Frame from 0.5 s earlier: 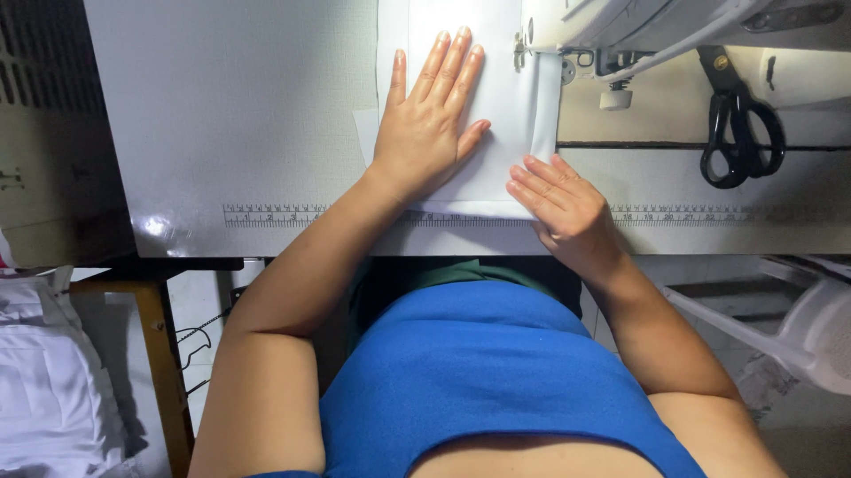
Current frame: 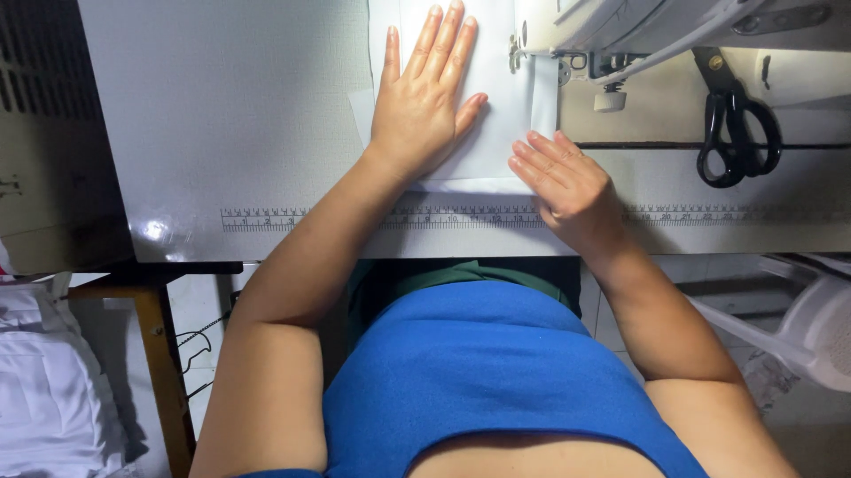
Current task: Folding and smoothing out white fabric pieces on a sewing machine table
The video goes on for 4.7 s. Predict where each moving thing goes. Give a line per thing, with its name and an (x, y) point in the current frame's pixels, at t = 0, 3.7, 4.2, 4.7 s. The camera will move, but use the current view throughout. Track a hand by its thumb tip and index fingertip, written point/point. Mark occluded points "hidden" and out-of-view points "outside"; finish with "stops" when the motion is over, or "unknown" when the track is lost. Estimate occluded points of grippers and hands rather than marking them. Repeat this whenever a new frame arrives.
white fabric piece: (464, 77) (451, 10) (445, 26) (427, 141)
left hand: (485, 99)/(472, 21) (474, 2)/outside (468, 33)/outside (448, 129)/(437, 85)

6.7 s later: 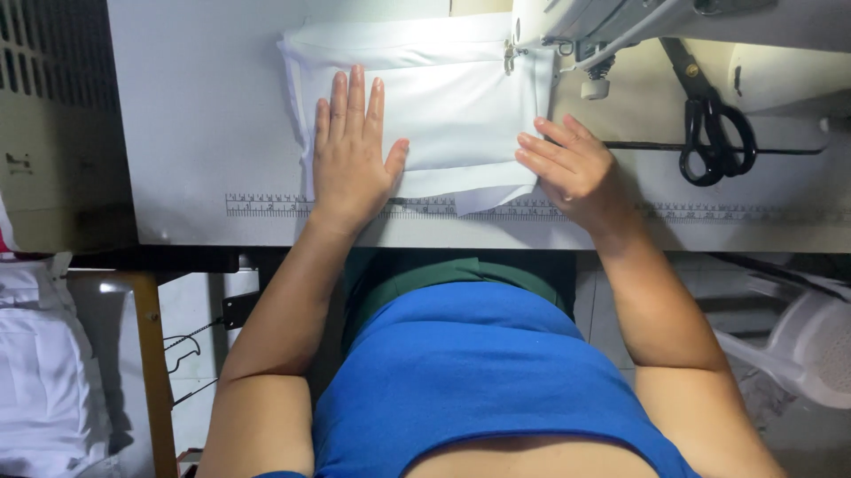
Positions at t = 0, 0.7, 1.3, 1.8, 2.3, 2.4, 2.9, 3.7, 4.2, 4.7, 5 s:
white fabric piece: (423, 109) (417, 103) (417, 96) (413, 67) (408, 53) (408, 53) (411, 54) (413, 55) (412, 56) (413, 50) (411, 46)
left hand: (404, 141)/(377, 79) (402, 135)/(372, 70) (402, 131)/(372, 65) (396, 87)/(367, 20) (392, 70)/(362, 2) (391, 70)/(363, 2) (393, 77)/(363, 9) (381, 71)/(359, 8) (381, 72)/(358, 8) (380, 55)/outside (380, 59)/outside
right hand: (540, 160)/(517, 155) (534, 156)/(515, 154) (534, 155)/(517, 151) (532, 126)/(514, 119) (536, 118)/(511, 108) (537, 119)/(511, 107) (533, 121)/(516, 112) (527, 126)/(514, 118) (527, 126)/(514, 119) (527, 114)/(516, 107) (529, 115)/(518, 109)

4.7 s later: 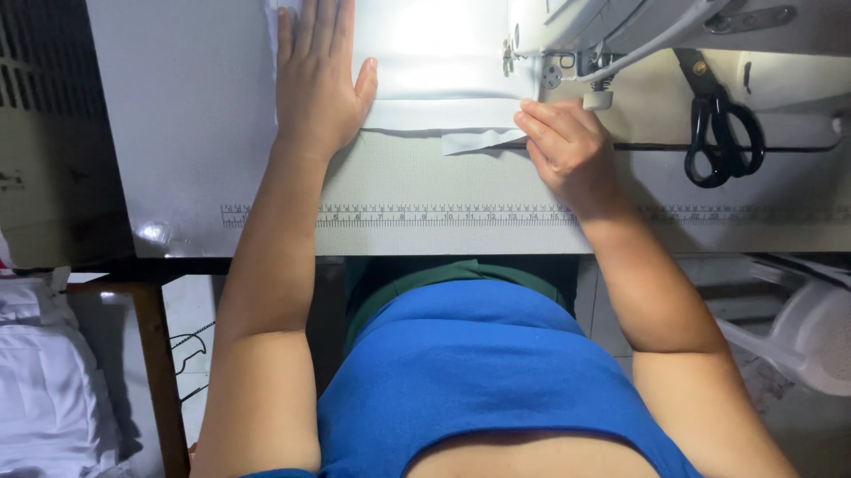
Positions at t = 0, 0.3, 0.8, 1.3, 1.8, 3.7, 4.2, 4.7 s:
white fabric piece: (407, 53) (405, 49) (404, 52) (403, 54) (403, 55) (410, 37) (412, 39) (455, 102)
left hand: (373, 58)/outside (373, 62)/outside (373, 63)/outside (373, 62)/outside (373, 64)/outside (379, 63)/outside (382, 65)/outside (399, 104)/(388, 104)

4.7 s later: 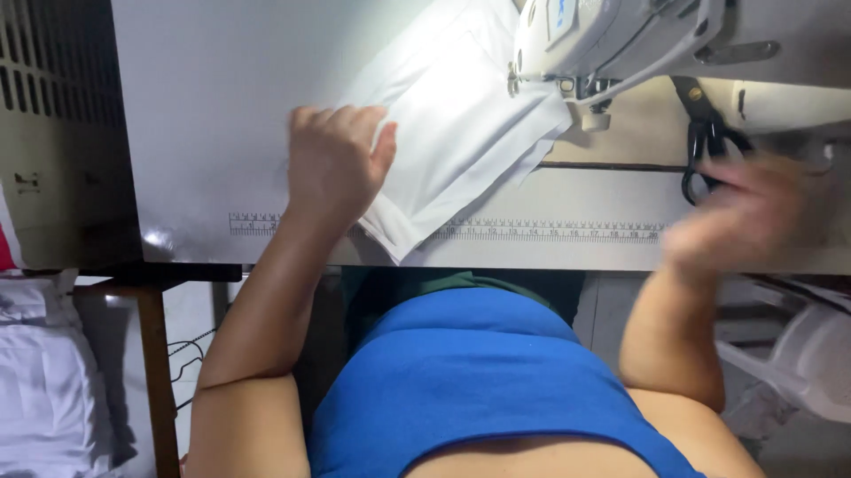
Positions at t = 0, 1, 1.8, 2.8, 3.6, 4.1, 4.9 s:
white fabric piece: (445, 126) (474, 155) (485, 157) (484, 186) (481, 183) (480, 183) (477, 165)
left hand: (393, 127)/(383, 127) (497, 129)/(490, 64) (485, 277)/(510, 227) (460, 286)/(481, 270) (451, 285)/(474, 272) (452, 284)/(474, 271) (448, 253)/(467, 240)
right hand: (763, 218)/(727, 176) (505, 135)/(532, 78) (519, 277)/(520, 195) (511, 278)/(500, 269) (515, 281)/(501, 270) (515, 281)/(500, 268) (509, 249)/(495, 238)

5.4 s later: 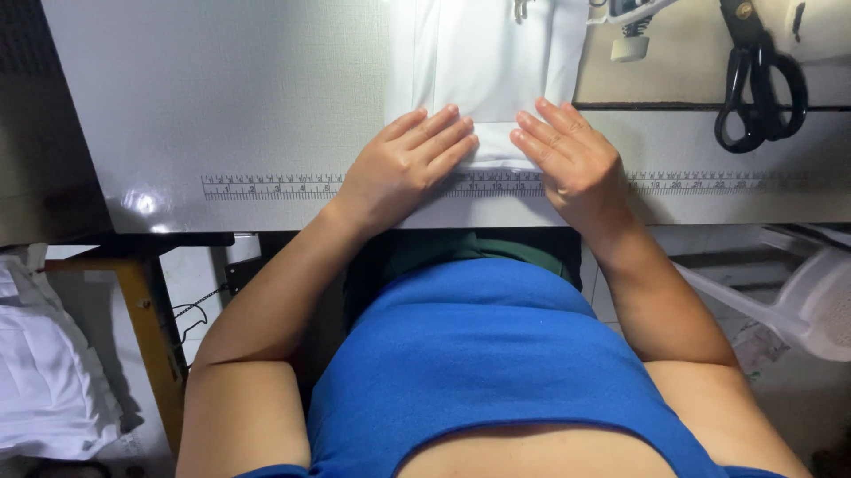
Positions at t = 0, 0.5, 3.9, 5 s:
white fabric piece: (485, 60) (486, 36) outside (444, 48)
left hand: (453, 152)/(476, 139) (456, 109)/(479, 94) (515, 165)/(539, 129) (462, 68)/outside
right hand: (531, 146)/(511, 135) (555, 94)/(524, 88) outside (523, 68)/(541, 10)

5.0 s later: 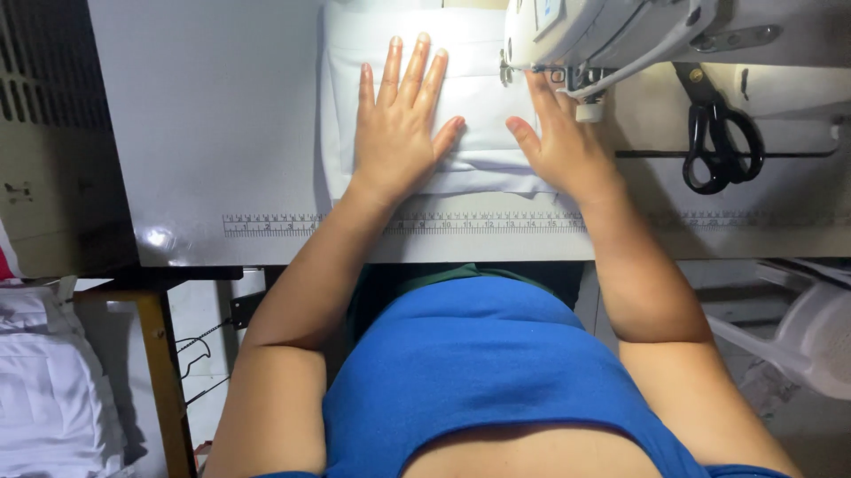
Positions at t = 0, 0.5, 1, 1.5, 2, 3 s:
white fabric piece: (445, 104) (445, 105) (445, 107) (441, 107) (440, 98) (441, 85)
left hand: (462, 120)/(442, 53) (463, 121)/(443, 55) (417, 132)/(383, 69) (351, 100)/(322, 42) (405, 125)/(384, 65) (402, 99)/(382, 39)
right hand: (513, 120)/(527, 73) (516, 120)/(528, 72) (531, 169)/(531, 133) (543, 166)/(533, 142) (542, 158)/(533, 136) (542, 144)/(536, 115)

